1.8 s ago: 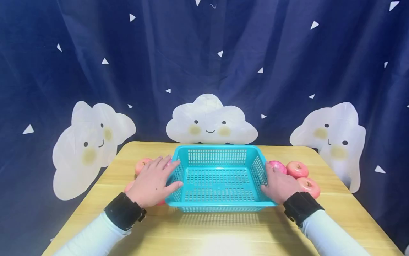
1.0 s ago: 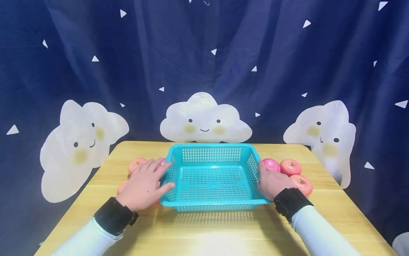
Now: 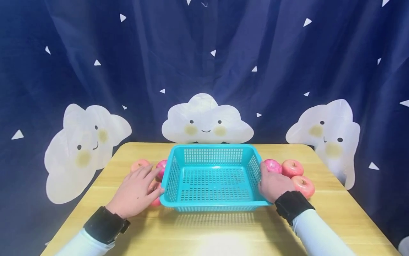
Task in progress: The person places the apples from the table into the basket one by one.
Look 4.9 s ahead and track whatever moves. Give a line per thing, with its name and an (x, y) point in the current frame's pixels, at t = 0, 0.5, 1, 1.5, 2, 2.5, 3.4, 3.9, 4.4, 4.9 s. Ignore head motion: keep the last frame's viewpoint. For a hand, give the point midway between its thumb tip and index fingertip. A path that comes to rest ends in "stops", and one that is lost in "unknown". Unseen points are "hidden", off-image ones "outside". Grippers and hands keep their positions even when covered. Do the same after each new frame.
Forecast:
left hand: (160, 179) (155, 177) (156, 179) (159, 185) (164, 187) (165, 187) (166, 189) (167, 191) (167, 194) (168, 197)

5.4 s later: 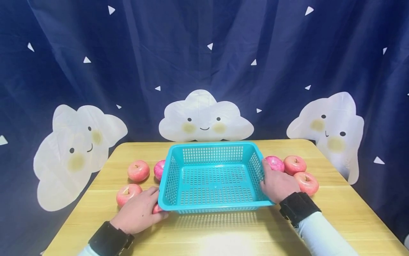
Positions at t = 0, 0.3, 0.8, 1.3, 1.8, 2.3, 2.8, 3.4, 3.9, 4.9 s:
red apple: (152, 202) (151, 203) (149, 203) (149, 201) (148, 195) (148, 189) (149, 183) (151, 177) (157, 170) (172, 166)
left hand: (167, 204) (166, 206) (165, 207) (163, 203) (158, 196) (154, 188) (155, 183) (158, 177) (162, 169) (177, 166)

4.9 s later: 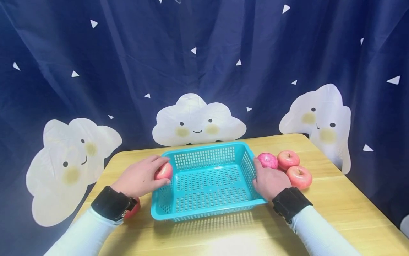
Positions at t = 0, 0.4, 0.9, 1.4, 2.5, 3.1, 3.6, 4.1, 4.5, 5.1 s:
red apple: (162, 171) (168, 170) (177, 167) (182, 167) (194, 169) (199, 167) (205, 165) (215, 163) (223, 162) (231, 164)
left hand: (168, 172) (174, 172) (182, 170) (188, 170) (200, 171) (205, 169) (211, 167) (221, 165) (229, 164) (237, 165)

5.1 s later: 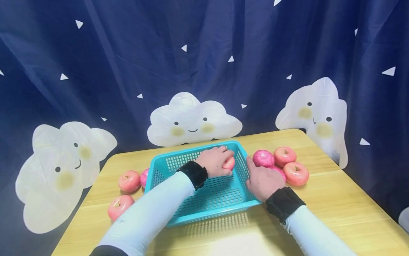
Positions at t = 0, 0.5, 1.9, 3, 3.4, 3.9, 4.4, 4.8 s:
left hand: (232, 164) (233, 167) (233, 168) (233, 169) (232, 166) (212, 170) (193, 164) (181, 163)
right hand: (248, 168) (248, 168) (247, 168) (243, 162) stops

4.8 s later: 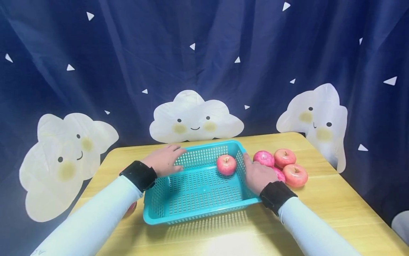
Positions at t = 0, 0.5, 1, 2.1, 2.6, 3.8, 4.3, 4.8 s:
left hand: (184, 160) (172, 161) (163, 165) (149, 167) (139, 176) (129, 191) (131, 194) (131, 198)

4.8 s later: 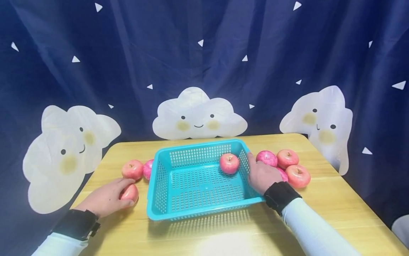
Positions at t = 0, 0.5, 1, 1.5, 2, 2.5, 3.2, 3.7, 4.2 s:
red apple: (127, 195) (129, 194) (129, 189) (134, 183) (137, 181) (140, 177) (140, 172) (144, 166) (148, 163)
left hand: (134, 193) (135, 191) (135, 186) (138, 182) (142, 181) (146, 176) (144, 171) (147, 165) (152, 162)

